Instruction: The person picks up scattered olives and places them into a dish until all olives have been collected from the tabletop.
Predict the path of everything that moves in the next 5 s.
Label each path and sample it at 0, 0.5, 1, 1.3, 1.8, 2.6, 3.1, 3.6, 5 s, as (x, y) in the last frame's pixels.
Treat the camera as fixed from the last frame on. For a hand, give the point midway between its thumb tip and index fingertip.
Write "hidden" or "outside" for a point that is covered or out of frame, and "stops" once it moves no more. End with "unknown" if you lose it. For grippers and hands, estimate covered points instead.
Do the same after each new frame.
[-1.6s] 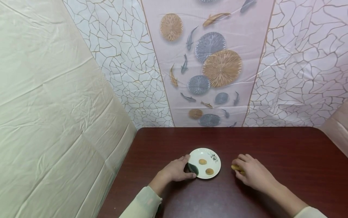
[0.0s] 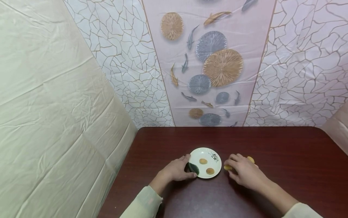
yellow olive: (228, 168) (226, 168) (224, 169) (221, 169) (220, 168) (218, 169) (218, 169) (208, 166) (208, 166)
right hand: (229, 168) (227, 169) (225, 169) (223, 169) (221, 168) (220, 169) (220, 169) (220, 167) (226, 168)

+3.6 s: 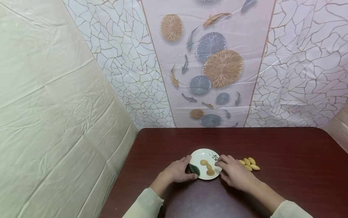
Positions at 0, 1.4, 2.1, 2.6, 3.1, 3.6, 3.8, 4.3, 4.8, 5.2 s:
right hand: (220, 168) (227, 169) (235, 171) (239, 171) (243, 173) (245, 176) (245, 176) (244, 175) stops

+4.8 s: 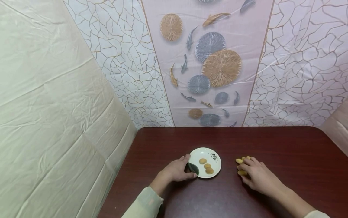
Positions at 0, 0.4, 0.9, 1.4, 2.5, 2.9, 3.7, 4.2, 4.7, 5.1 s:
yellow olive: (242, 173) (240, 173) (236, 172) (232, 171) (226, 169) (225, 168) (222, 168) (221, 169) stops
right hand: (242, 174) (241, 174) (237, 173) (233, 171) (227, 169) (225, 169) (223, 169) stops

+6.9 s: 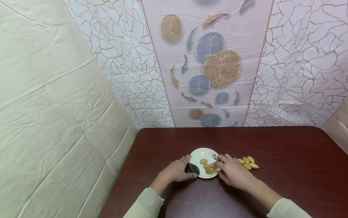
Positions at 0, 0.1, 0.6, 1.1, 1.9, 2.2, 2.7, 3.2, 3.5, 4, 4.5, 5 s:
right hand: (219, 169) (219, 169) (219, 169) (222, 168) (234, 170) (237, 171) (243, 171) (248, 171) (249, 170) (252, 169) (253, 167) (254, 166)

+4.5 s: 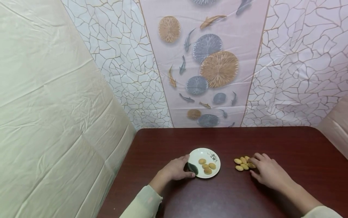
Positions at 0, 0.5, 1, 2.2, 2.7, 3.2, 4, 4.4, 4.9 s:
yellow olive: (251, 165) (251, 165) (251, 165) (242, 164) (239, 164) (236, 164) (232, 165) (227, 164) (222, 163)
right hand: (251, 166) (252, 166) (252, 166) (243, 165) (239, 164) (237, 165) (232, 165) (228, 164) (223, 163)

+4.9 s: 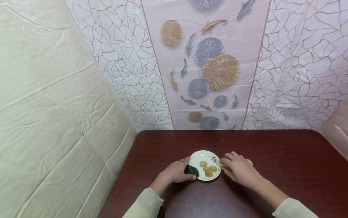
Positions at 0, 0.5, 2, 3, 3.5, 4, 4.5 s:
yellow olive: (222, 165) (219, 164) (212, 163) stops
right hand: (224, 165) (220, 165) (214, 163) (216, 162) (220, 161) (226, 163) (231, 163)

